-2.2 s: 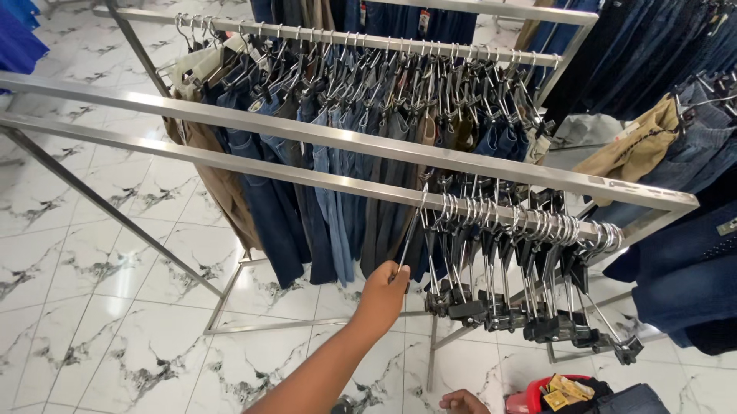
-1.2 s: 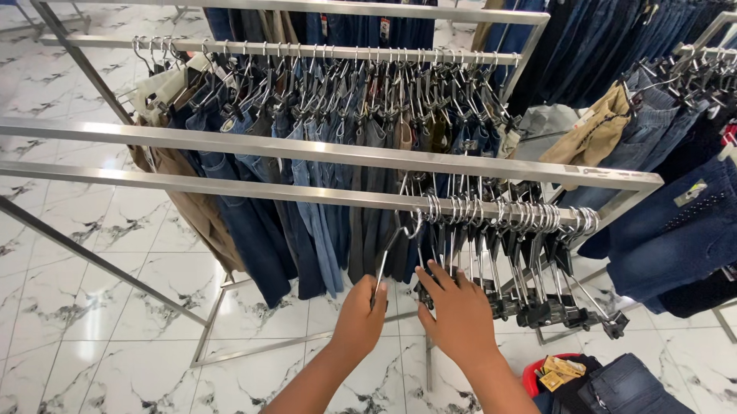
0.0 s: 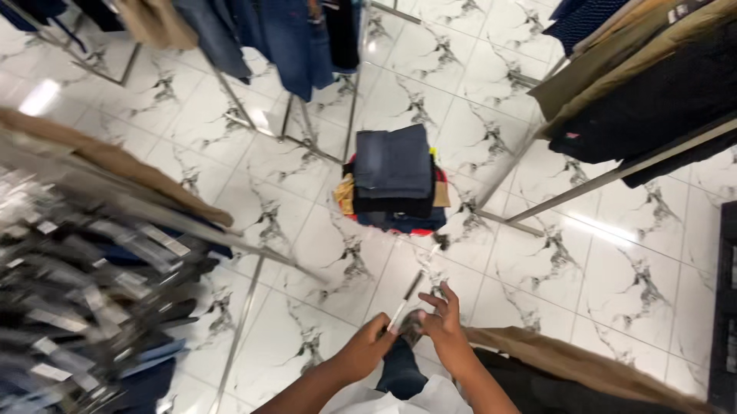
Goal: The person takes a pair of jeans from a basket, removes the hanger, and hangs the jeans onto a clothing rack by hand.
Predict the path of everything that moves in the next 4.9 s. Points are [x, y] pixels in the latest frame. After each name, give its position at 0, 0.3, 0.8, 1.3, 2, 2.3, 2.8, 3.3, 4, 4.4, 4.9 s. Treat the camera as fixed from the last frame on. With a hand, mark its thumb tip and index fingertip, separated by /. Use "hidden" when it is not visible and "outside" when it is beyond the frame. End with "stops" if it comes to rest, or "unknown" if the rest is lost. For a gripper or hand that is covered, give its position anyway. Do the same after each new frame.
black and metal clip hanger: [409, 293] [464, 263] [478, 223] [464, 203] [393, 173] stops
gray-blue jeans: [393, 164] [393, 164] [393, 164] [379, 164] [301, 171] [311, 169] [424, 216] [416, 267] outside outside [310, 380]
left hand: [396, 328]/[388, 337] [467, 303]/[453, 297] [438, 181]/[436, 173] [403, 186]/[408, 187] [307, 205]/[305, 195] [314, 199]/[311, 194] [380, 235]/[382, 232] [379, 323]/[360, 300] outside/[292, 388] outside outside/[213, 377]
right hand: [424, 313]/[441, 281] [473, 242]/[475, 231] [485, 239]/[477, 233] [467, 217]/[460, 213] [399, 191]/[391, 172] [406, 195]/[404, 173] [459, 202]/[466, 188] [469, 212]/[471, 207] [356, 412]/[365, 393] outside/[410, 367] [415, 348]/[415, 340]

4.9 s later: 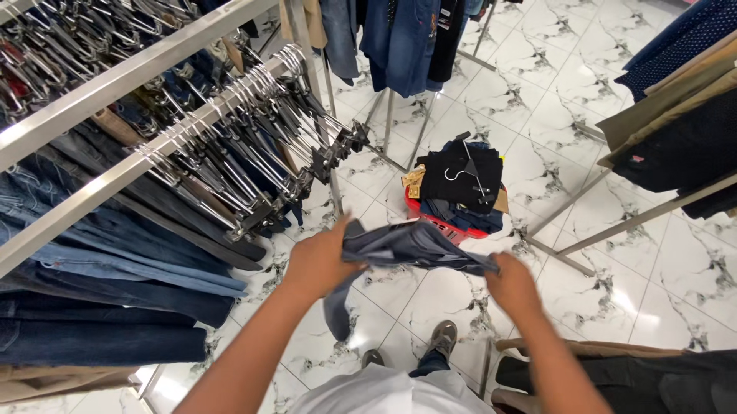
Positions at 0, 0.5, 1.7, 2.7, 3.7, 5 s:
gray-blue jeans: [412, 248] [465, 209] [405, 272] [388, 284] [420, 306] [431, 289]
left hand: [368, 263]/[354, 216] [361, 204]/[374, 190] [422, 308]/[432, 298] [396, 271]/[399, 278] [372, 308]/[369, 283] [385, 295]/[359, 297]
right hand: [486, 269]/[484, 268] [557, 206]/[579, 180] [421, 314]/[419, 274] [466, 289]/[460, 284] [478, 295]/[472, 266] [503, 308]/[496, 310]

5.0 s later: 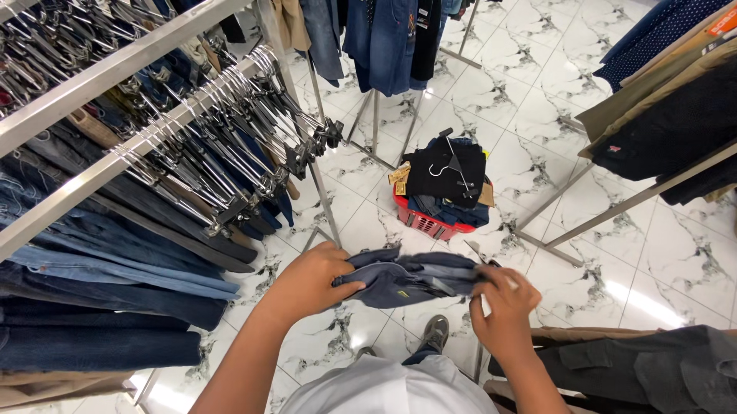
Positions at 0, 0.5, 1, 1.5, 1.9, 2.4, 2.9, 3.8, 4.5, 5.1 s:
black and metal clip hanger: [455, 163] [455, 163] [455, 163] [455, 163] [455, 163] [455, 163] [455, 163] [449, 178] [483, 118] [489, 136]
gray-blue jeans: [409, 279] [397, 285] [378, 303] [393, 315] [413, 299] [409, 294] [440, 257] [419, 152] [444, 119] [462, 116]
left hand: [363, 287]/[339, 290] [342, 281]/[327, 294] [311, 296]/[323, 292] [329, 320]/[339, 313] [355, 297]/[356, 295] [351, 251]/[359, 254] [405, 252]/[421, 237] [402, 177]/[413, 164] [428, 109]/[425, 114] [455, 106]/[458, 104]
right hand: [480, 295]/[473, 297] [445, 319]/[435, 292] [439, 316]/[440, 314] [472, 319]/[441, 310] [475, 309]/[467, 288] [495, 291]/[489, 282] [507, 265]/[499, 256] [455, 199]/[453, 198] [517, 137]/[515, 135] [508, 156]/[511, 166]

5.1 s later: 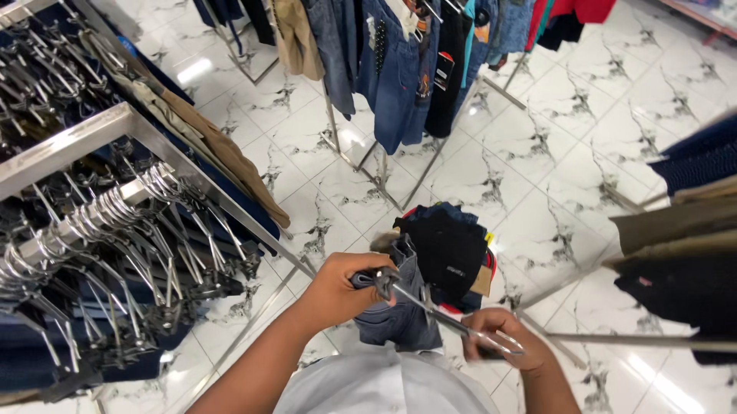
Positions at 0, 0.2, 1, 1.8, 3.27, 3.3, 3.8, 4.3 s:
black and metal clip hanger: [443, 319] [417, 324] [372, 408] [401, 412] [382, 336] [377, 327] [366, 333] [376, 350]
gray-blue jeans: [397, 310] [368, 335] [321, 401] outside [340, 382] [341, 376] [379, 365] [394, 383]
left hand: [396, 288]/[395, 295] [386, 309]/[388, 293] [338, 395]/[348, 353] [370, 387]/[369, 410] [256, 386]/[265, 359] [251, 376]/[260, 351] [280, 362]/[283, 345] [336, 380]/[340, 363]
right hand: [473, 334]/[476, 344] [517, 310]/[511, 303] [382, 410]/[381, 371] [409, 398]/[397, 379] [443, 318]/[440, 302] [451, 322]/[446, 298] [473, 343]/[488, 328] [480, 358]/[486, 346]

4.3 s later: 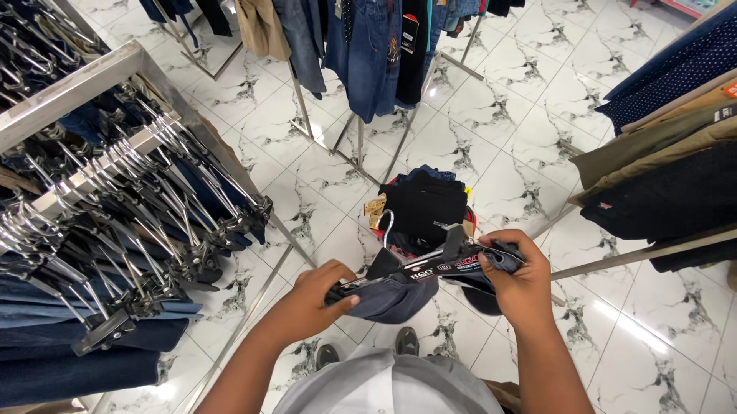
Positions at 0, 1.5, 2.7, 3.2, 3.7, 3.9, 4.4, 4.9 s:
black and metal clip hanger: [389, 265] [387, 266] [403, 255] [405, 257] [404, 254] [401, 253] [400, 247] [403, 243]
gray-blue jeans: [409, 290] [407, 305] [426, 302] [428, 304] [430, 303] [427, 303] [424, 297] [421, 299]
left hand: [357, 295]/[357, 287] [412, 276]/[393, 258] [433, 263]/[423, 239] [431, 268]/[420, 245] [423, 264]/[411, 238] [418, 262]/[405, 242] [419, 256]/[404, 239] [425, 252]/[406, 239]
right hand: [480, 256]/[484, 242] [449, 267]/[454, 251] [452, 262]/[456, 245] [462, 264]/[489, 235] [462, 263]/[490, 248] [459, 265]/[488, 249] [469, 258]/[500, 249] [463, 256]/[503, 246]

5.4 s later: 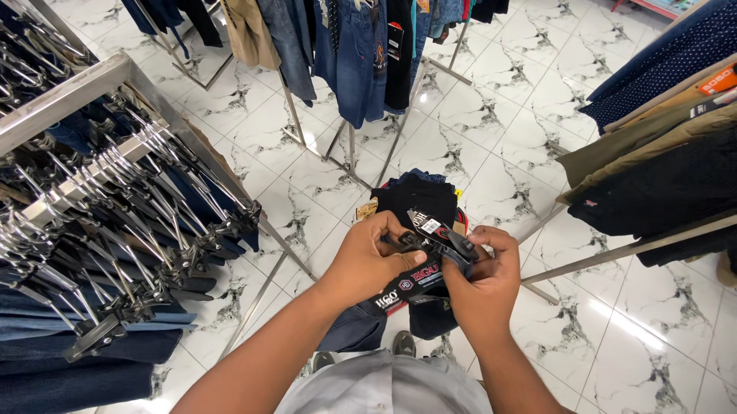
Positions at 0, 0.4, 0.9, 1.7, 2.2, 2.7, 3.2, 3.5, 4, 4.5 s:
black and metal clip hanger: [401, 247] [397, 252] [397, 253] [401, 270] [385, 264] [367, 268] [362, 279] [401, 279] [413, 284] [409, 274]
gray-blue jeans: [415, 299] [418, 297] [424, 295] [428, 291] [439, 302] [426, 315] [420, 311] [419, 305] [424, 308] [425, 310]
left hand: [422, 254]/[408, 243] [425, 261]/[400, 247] [423, 262]/[404, 246] [422, 286]/[419, 268] [433, 304]/[436, 282] [431, 301]/[433, 286] [427, 306]/[411, 298] [420, 288]/[422, 274] [423, 298]/[434, 272] [420, 280]/[412, 271]
right hand: [447, 254]/[479, 244] [454, 266]/[480, 254] [443, 254]/[465, 220] [453, 253]/[482, 239] [455, 250]/[463, 252] [460, 275]/[431, 262] [447, 295]/[445, 294] [457, 279]/[447, 278] stops

